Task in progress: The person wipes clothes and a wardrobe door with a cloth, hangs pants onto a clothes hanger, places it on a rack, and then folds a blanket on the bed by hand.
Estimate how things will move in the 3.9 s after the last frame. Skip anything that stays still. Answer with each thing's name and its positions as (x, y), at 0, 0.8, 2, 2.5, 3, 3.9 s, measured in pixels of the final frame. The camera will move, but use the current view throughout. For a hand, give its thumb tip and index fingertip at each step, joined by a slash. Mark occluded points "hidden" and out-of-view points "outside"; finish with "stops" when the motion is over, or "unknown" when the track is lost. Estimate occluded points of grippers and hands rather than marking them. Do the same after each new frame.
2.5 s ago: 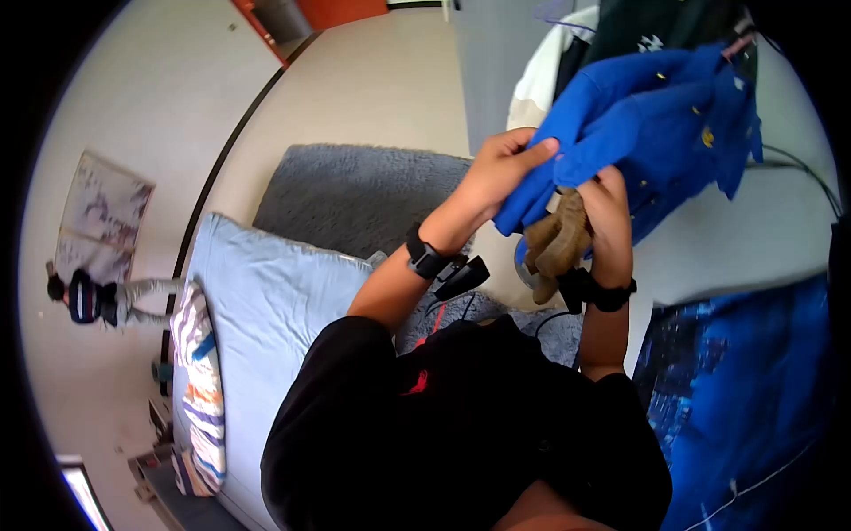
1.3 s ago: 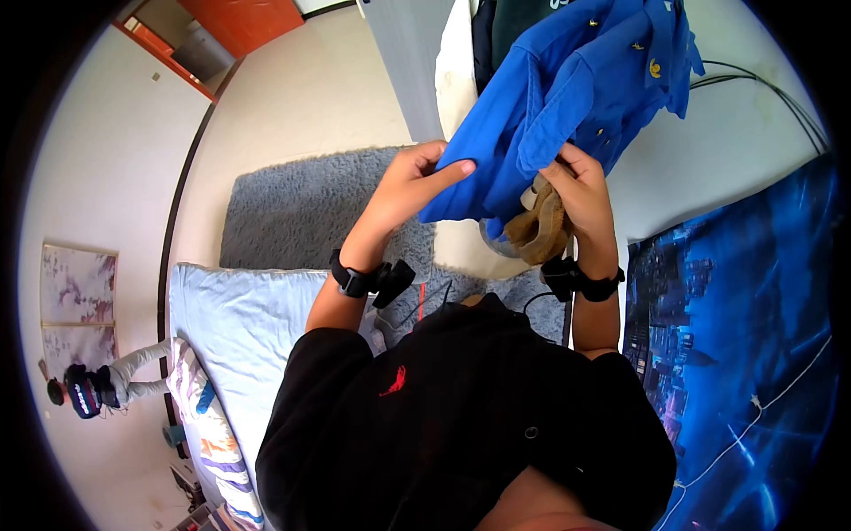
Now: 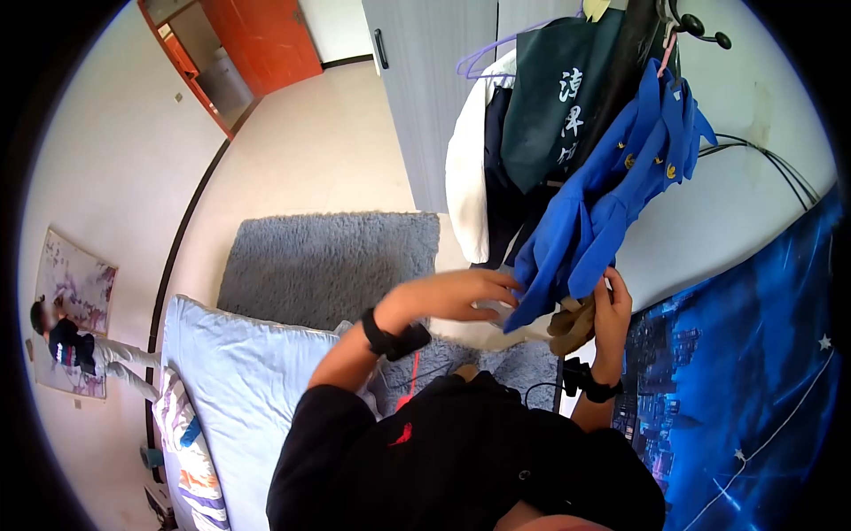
brown cloth: (572, 327) (574, 335) (527, 324) (567, 353) (581, 371) (666, 218)
blue uniform shirts on hangers: (612, 199) (607, 206) (576, 186) (578, 178) (597, 190) (604, 167)
left hand: (500, 314)/(515, 305) (491, 108)/(476, 109) (452, 206)/(457, 176) (510, 147)/(498, 127) (592, 108)/(589, 93) (601, 96)/(591, 92)
right hand: (597, 276)/(594, 270) (602, 288)/(598, 284) (532, 277)/(532, 273) (582, 307)/(583, 301) (605, 329)/(605, 324) (695, 148)/(693, 146)

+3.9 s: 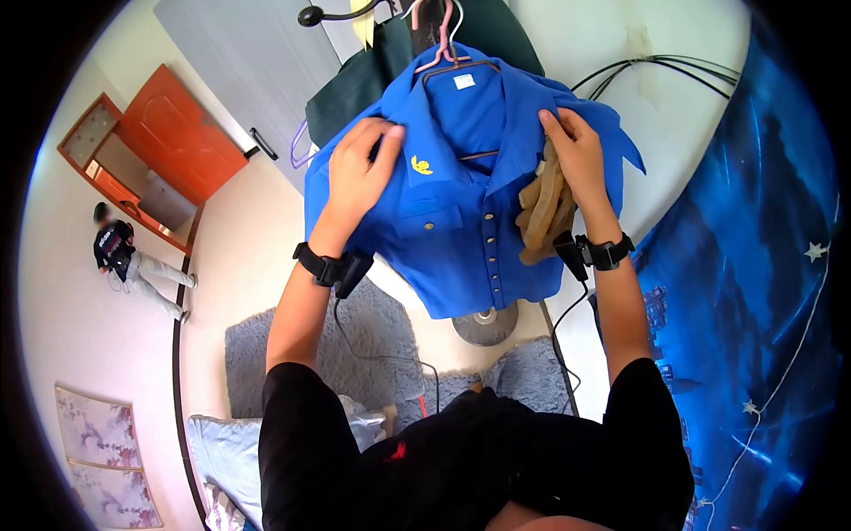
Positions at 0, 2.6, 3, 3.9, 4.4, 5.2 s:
brown cloth: (544, 208) (544, 201) (549, 196) (508, 332) (472, 323) (459, 100)
blue uniform shirts on hangers: (465, 186) (469, 200) (468, 181) (464, 226) stops
left hand: (400, 133)/(392, 133) (406, 139)/(388, 128) (412, 141)/(393, 126) (488, 306)/(467, 281) (450, 310)/(450, 306) (337, 118)/(345, 88)
right hand: (543, 115)/(547, 111) (535, 111)/(543, 108) (537, 112)/(537, 112) (489, 291)/(492, 278) (507, 315)/(499, 297) (503, 94)/(516, 45)

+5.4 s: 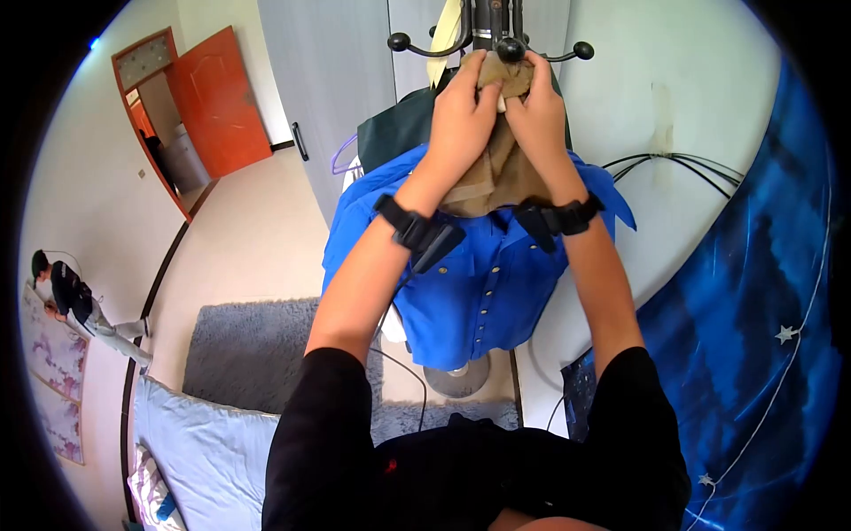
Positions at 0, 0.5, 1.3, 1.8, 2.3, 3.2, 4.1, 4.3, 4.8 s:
brown cloth: (497, 146) (500, 144) (499, 115) (470, 135) (392, 222) (454, 182) (456, 336) (466, 325) (496, 359)
blue uniform shirts on hangers: (479, 279) (479, 279) (479, 279) (479, 279) (479, 279) (479, 279) (479, 279) (479, 279) (498, 231)
left hand: (484, 86)/(478, 56) (481, 91)/(485, 56) (482, 129)/(495, 108) (437, 128)/(439, 107) (297, 214)/(296, 207) (437, 194)/(441, 169) (382, 323)/(379, 281) (361, 253)/(347, 212) (416, 257)/(400, 235)
right hand: (507, 93)/(525, 61) (543, 106)/(539, 74) (523, 108)/(524, 91) (493, 141)/(487, 124) (456, 223)/(456, 212) (486, 213)/(484, 193) (498, 333)/(502, 323) (511, 337)/(513, 329) (512, 344)/(508, 339)

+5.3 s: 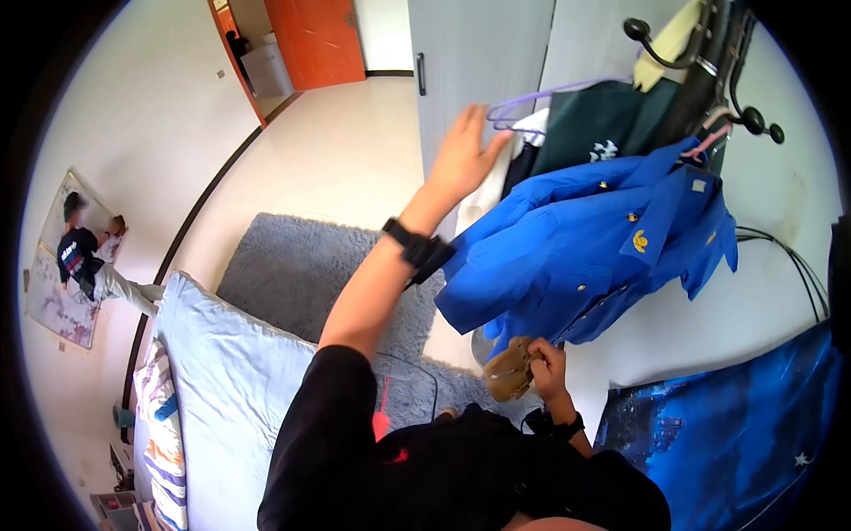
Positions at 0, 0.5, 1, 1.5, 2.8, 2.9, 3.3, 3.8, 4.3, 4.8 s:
brown cloth: (509, 368) (458, 326) (455, 219) (452, 148) (430, 99) (427, 97) (426, 89) (424, 52) (417, 67) (419, 96)
gray wardrobe door: (479, 66) (479, 66) (479, 66) (479, 66) (487, 38) (481, 44) (474, 44) (444, 37) (464, 49) (488, 46)
left hand: (506, 136)/(494, 114) (511, 141)/(520, 131) (502, 145)/(506, 136) (430, 148)/(433, 134) (421, 84)/(431, 73) (420, 80)/(431, 70) (428, 78)/(436, 77) (442, 44)/(453, 40) (414, 67)/(442, 54) (426, 100)/(425, 109)
right hand: (537, 358)/(533, 356) (488, 318)/(484, 312) (435, 224)/(435, 218) (450, 157)/(454, 152) (429, 117)/(437, 115) (430, 115)/(437, 112) (429, 103)/(435, 98) (415, 60)/(403, 56) (427, 73)/(411, 63) (418, 86)/(423, 79)

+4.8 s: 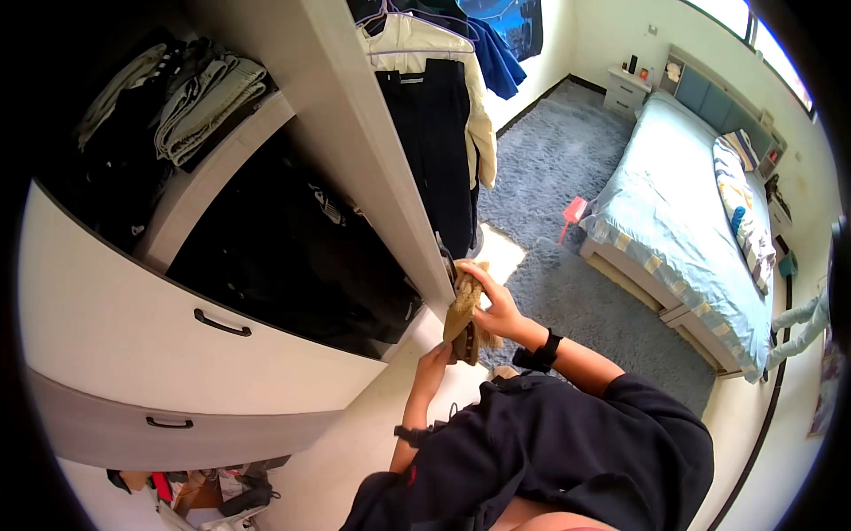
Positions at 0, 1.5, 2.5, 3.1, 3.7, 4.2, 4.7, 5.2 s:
brown cloth: (465, 313) (531, 246) (539, 194) (469, 59) (514, 67) (608, 153) (615, 221) (643, 245)
black pants on purple hanger: (436, 146) (436, 146) (414, 82) (384, 75) (434, 99) (515, 124) (548, 151) (556, 172)
gray wardrobe door: (359, 133) (257, 175) (310, 111) stops
left hand: (447, 343)/(455, 340) (280, 301)/(264, 320) (458, 64)/(451, 63) (398, 54)/(398, 51) (388, 62)/(373, 56) (461, 66)/(470, 69) (524, 78)/(527, 79) (533, 86)/(539, 85)
right hand: (467, 304)/(461, 266) (523, 256)/(523, 248) (535, 163)/(537, 173) (435, 31)/(448, 34) (520, 45)/(526, 45) (630, 110)/(637, 111) (651, 196)/(651, 187) (668, 227)/(667, 224)

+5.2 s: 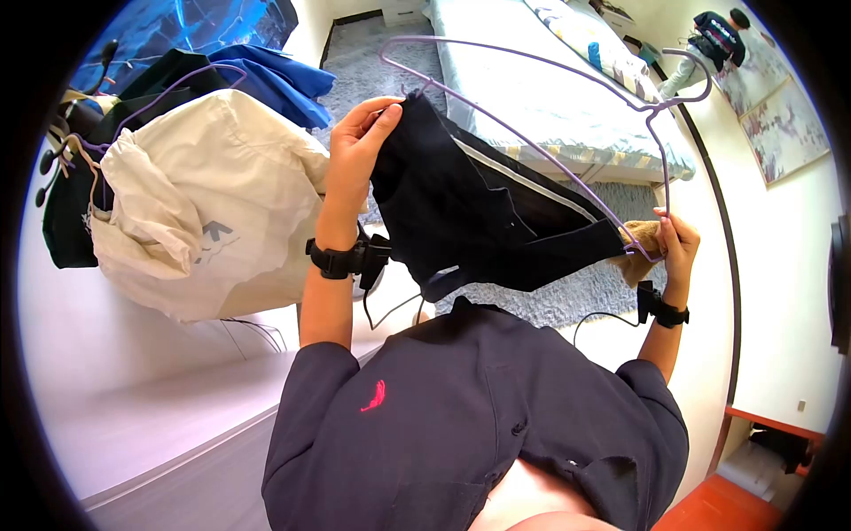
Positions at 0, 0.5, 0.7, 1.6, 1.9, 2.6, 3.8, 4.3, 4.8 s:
brown cloth: (640, 250) (616, 244) (637, 215) (611, 228) (588, 205) (545, 186) (581, 230) (620, 205) (596, 241)
black pants on purple hanger: (485, 206) (500, 180) (516, 188) (482, 192) (459, 201) (419, 167) (461, 210) (478, 201) (463, 212)
left hand: (395, 110)/(399, 99) (410, 92)/(364, 56) (493, 91)/(482, 42) (481, 163)/(478, 148) (491, 172)/(494, 156) (491, 180)/(499, 173) (453, 156)/(450, 150) (388, 118)/(364, 87) (399, 220)/(363, 195)
right hand: (662, 218)/(653, 208) (656, 200)/(655, 192) (649, 175)/(651, 164) (630, 170)/(632, 156) (593, 151)/(596, 138) (552, 118)/(554, 106) (598, 180)/(602, 166) (642, 168)/(646, 151) (604, 230)/(613, 219)

